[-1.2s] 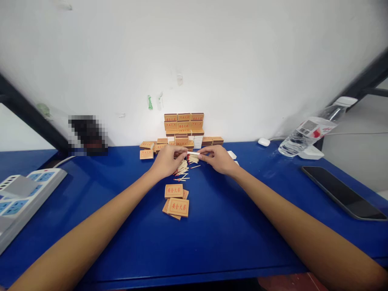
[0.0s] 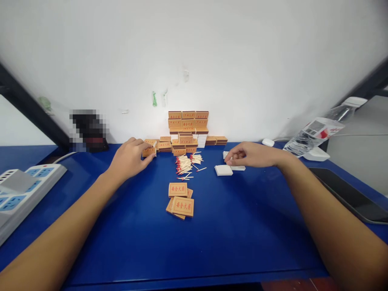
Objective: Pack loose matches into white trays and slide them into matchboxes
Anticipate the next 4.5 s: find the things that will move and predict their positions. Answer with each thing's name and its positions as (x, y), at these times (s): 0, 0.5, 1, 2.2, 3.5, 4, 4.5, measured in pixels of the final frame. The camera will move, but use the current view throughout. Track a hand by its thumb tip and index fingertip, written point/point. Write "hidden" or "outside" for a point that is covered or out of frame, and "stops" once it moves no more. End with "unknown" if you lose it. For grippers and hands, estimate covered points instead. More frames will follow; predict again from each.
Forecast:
orange matchbox sleeve: (178, 189) (177, 189) (179, 163) (194, 159) hidden (210, 135) (210, 135)
white matchbox tray: hidden hidden (169, 166) (181, 161) (176, 155) (183, 158) (185, 155)
bunch of red-tipped matches: hidden hidden hidden (181, 161) (176, 155) (183, 158) (184, 157)
left hand: (153, 154)/(151, 149) (173, 195)/(175, 184) (176, 169)/(176, 161) (182, 169)/(180, 156) (173, 163)/(173, 149) (180, 166)/(180, 151) (179, 155)/(180, 151)
right hand: (228, 166)/(229, 167) (189, 196)/(185, 192) (192, 159)/(188, 161) (197, 155)/(206, 164) unknown

